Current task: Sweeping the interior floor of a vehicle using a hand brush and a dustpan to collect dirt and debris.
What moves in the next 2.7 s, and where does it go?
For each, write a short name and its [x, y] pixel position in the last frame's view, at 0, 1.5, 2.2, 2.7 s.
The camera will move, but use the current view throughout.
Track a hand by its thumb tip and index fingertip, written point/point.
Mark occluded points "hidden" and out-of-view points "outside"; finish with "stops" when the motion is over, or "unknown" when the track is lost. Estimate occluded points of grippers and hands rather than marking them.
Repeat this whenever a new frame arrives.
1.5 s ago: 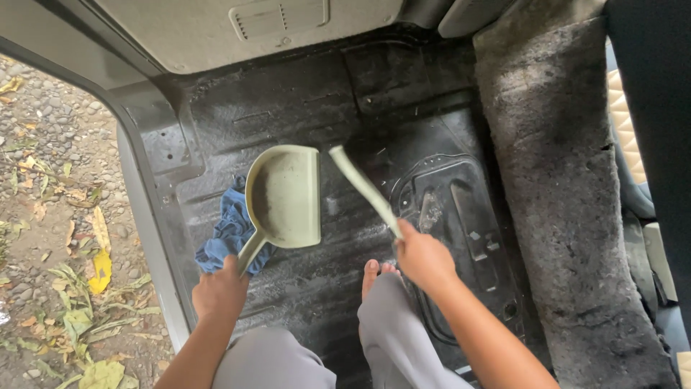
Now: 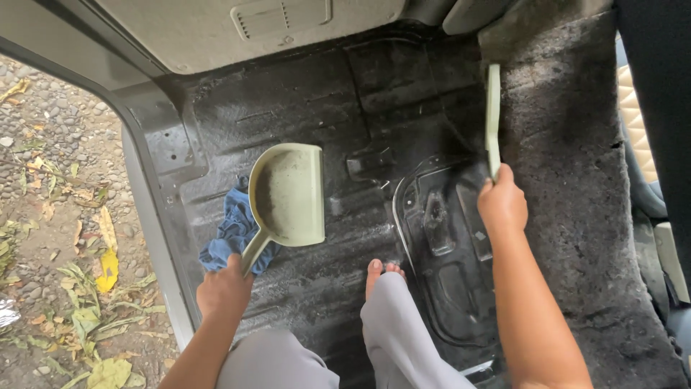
pale green dustpan: [286, 197] [287, 196] [270, 188] [205, 152]
pale green hand brush: [492, 122] [363, 199] [377, 112] [274, 147]
left hand: [248, 276]/[236, 270] [249, 275]/[237, 270] [239, 275]/[223, 268] [181, 233]/[179, 241]
right hand: [491, 182]/[497, 172] [388, 261]/[389, 240] [413, 184]/[418, 164] [317, 191]/[316, 171]

